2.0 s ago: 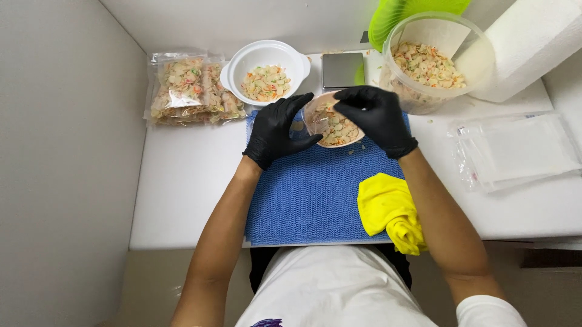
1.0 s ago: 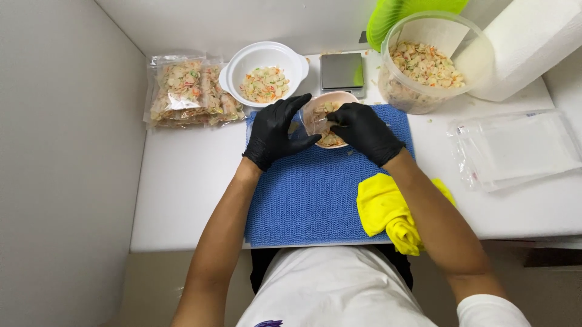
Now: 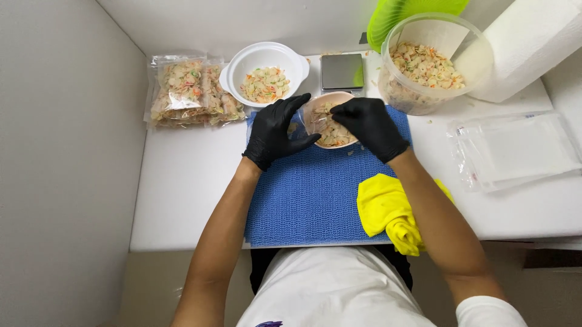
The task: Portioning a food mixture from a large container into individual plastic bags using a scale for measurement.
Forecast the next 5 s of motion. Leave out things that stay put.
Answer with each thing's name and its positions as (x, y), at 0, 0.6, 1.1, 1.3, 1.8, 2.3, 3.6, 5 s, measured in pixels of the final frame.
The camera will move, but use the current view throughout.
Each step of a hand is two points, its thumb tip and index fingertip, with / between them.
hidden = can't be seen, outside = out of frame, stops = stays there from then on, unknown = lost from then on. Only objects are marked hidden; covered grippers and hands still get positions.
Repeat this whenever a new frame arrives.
right hand: (333, 117)/(333, 113) (332, 127)/(330, 121) (330, 107)/(331, 99) (333, 128)/(330, 120) (327, 110)/(328, 102) (334, 117)/(332, 111) (317, 113)/(316, 101) (328, 123)/(329, 119)

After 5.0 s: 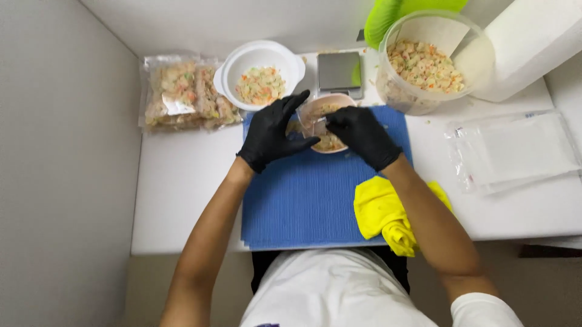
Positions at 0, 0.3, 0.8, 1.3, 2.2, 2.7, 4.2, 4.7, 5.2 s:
right hand: (324, 126)/(325, 121) (333, 118)/(334, 113) (331, 120)/(329, 109) (324, 110)/(326, 100) (326, 127)/(325, 116) (333, 110)/(333, 103) (329, 114)/(330, 109) (322, 135)/(322, 125) (322, 118)/(321, 109)

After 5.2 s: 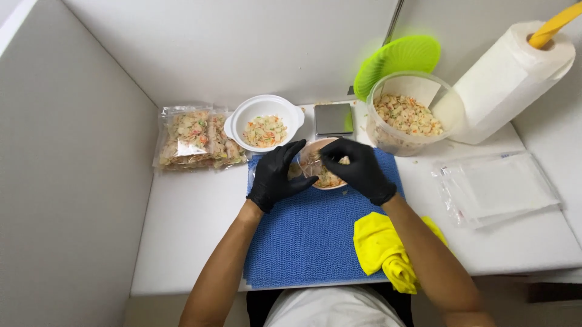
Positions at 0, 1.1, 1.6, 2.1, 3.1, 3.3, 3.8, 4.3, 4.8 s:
right hand: (321, 159)/(319, 151) (326, 176)/(324, 164) (330, 161)/(328, 153) (319, 172)/(319, 160) (328, 153)/(327, 148) (319, 155)/(321, 146) (323, 165)/(322, 160) (328, 156)/(327, 149) (330, 146)/(332, 143)

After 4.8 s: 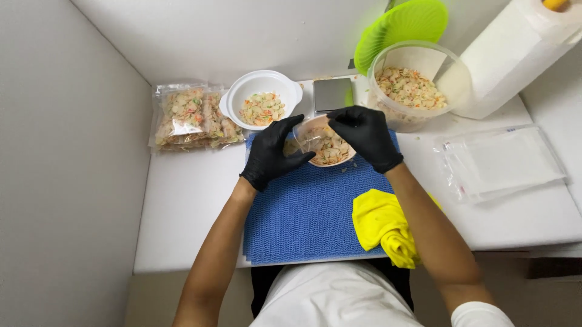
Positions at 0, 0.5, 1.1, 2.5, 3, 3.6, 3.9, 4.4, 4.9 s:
right hand: (328, 120)/(330, 117) (324, 144)/(324, 135) (322, 128)/(323, 122) (320, 124)/(322, 119) (325, 144)/(322, 143) (325, 148)/(326, 140) (325, 145)/(326, 137) (325, 136)/(326, 132) (323, 122)/(327, 112)

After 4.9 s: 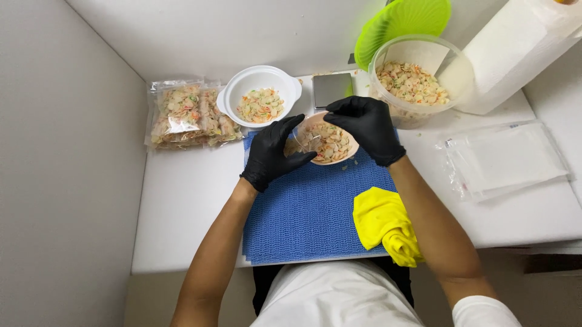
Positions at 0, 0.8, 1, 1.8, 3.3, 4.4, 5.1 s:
clear plastic zip bag: (298, 143) (298, 142) (298, 142) (292, 140) (236, 145) (284, 152) (273, 135)
left hand: (315, 154)/(303, 116) (315, 154)/(304, 116) (315, 154)/(303, 117) (310, 150)/(296, 115) (184, 125)/(211, 81) (293, 164)/(300, 128) (239, 113)/(264, 108)
right hand: (323, 119)/(327, 109) (317, 125)/(320, 117) (314, 128)/(315, 119) (322, 144)/(320, 140) (317, 117)/(316, 102) (313, 143)/(320, 138) (331, 110)/(334, 113)

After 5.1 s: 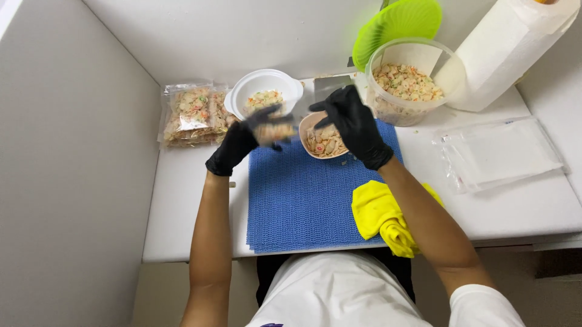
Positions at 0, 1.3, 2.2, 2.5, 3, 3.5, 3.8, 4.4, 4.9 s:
clear plastic zip bag: (276, 130) (298, 139) (302, 129) (303, 128) (300, 131) (304, 130) (304, 130) stops
left hand: (243, 108)/(267, 104) (311, 160)/(302, 107) (311, 148)/(307, 100) (316, 145)/(306, 100) (314, 145)/(304, 102) (316, 146)/(306, 102) (315, 147)/(305, 102) (313, 143)/(298, 96) (313, 146)/(303, 102)
right hand: (327, 102)/(330, 104) (298, 144)/(300, 130) (332, 119)/(330, 114) (334, 103)/(333, 95) (325, 134)/(326, 132) (320, 114)/(317, 106) (319, 112)/(318, 106) (320, 145)/(323, 142) (325, 136)/(325, 134)

